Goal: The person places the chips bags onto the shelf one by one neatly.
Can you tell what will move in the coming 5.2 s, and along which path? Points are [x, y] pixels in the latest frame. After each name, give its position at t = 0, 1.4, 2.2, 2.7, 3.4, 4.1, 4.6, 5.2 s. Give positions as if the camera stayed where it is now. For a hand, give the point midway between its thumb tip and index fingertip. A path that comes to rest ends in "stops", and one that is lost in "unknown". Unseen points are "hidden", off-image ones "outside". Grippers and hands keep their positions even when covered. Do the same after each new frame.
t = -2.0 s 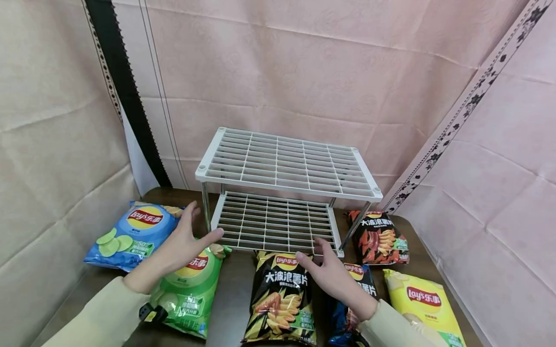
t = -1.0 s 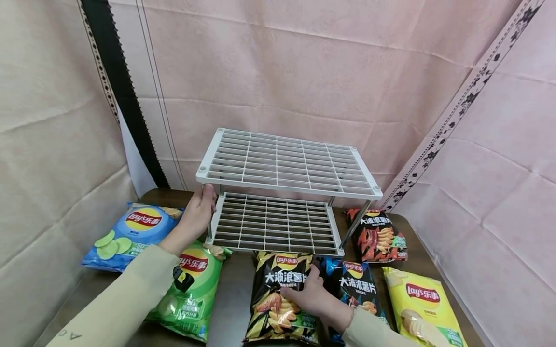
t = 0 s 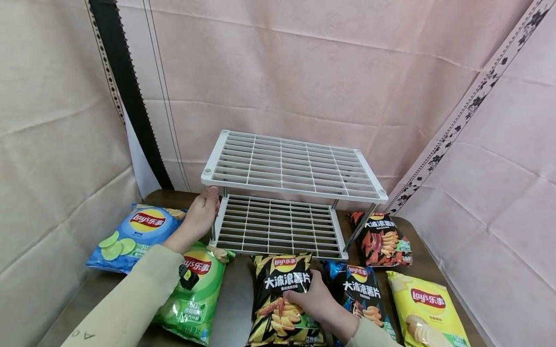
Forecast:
black and gold chips bag: [283, 301] [287, 233] [279, 222] [278, 225] [251, 219] stops
right hand: [296, 280] [302, 219] [291, 209] [291, 220] [264, 217] [259, 215] [279, 225] [331, 247]

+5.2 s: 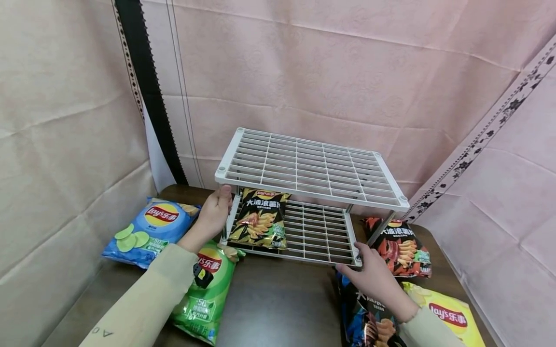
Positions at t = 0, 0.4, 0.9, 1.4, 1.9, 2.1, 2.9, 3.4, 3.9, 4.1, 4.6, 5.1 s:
black and blue chips bag: [368, 312] [368, 312] [371, 313] [357, 311] [354, 310] [354, 309] [346, 308] [332, 289] [319, 244] [315, 235] [310, 222] [305, 225]
right hand: [344, 253] [364, 272] [368, 281] [357, 282] [363, 292] [362, 292] [352, 284] [336, 259] [328, 224] [328, 212] [328, 196] [315, 206]

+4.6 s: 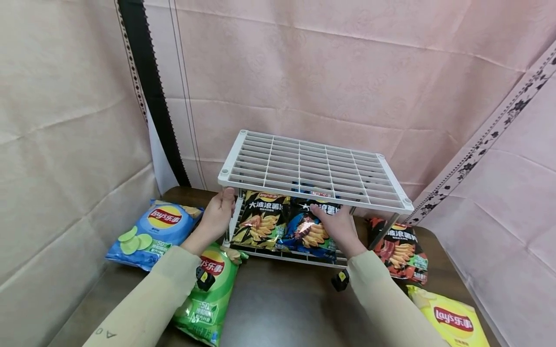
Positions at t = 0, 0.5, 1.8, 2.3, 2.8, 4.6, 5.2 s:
black and blue chips bag: [313, 225] [308, 226] [301, 226] stops
right hand: [330, 198] [317, 208] [310, 214] [316, 221] [332, 245] [456, 316] unknown

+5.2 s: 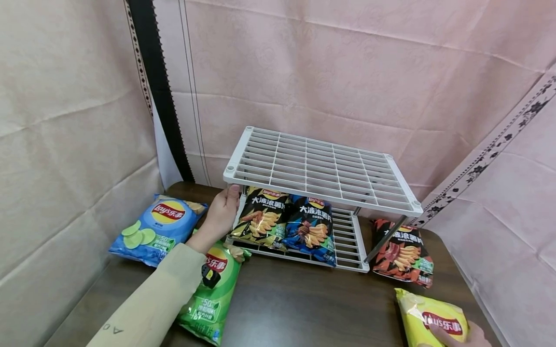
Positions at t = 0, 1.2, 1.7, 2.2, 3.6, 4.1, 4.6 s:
yellow chips bag: hidden [416, 323] [396, 315] [381, 308] [343, 243] [343, 220] [343, 218]

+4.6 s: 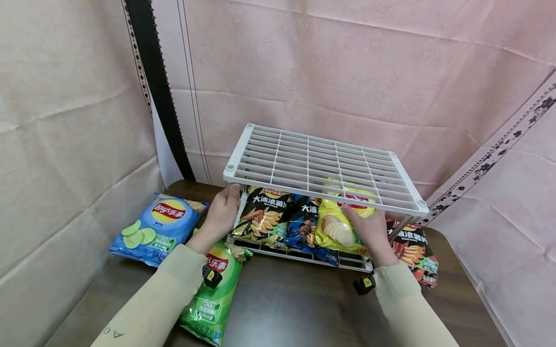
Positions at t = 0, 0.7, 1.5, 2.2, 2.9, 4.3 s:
yellow chips bag: [346, 218] [343, 221] [341, 226] stops
right hand: [355, 196] [352, 201] [344, 208] [342, 212] [355, 232] [416, 250]

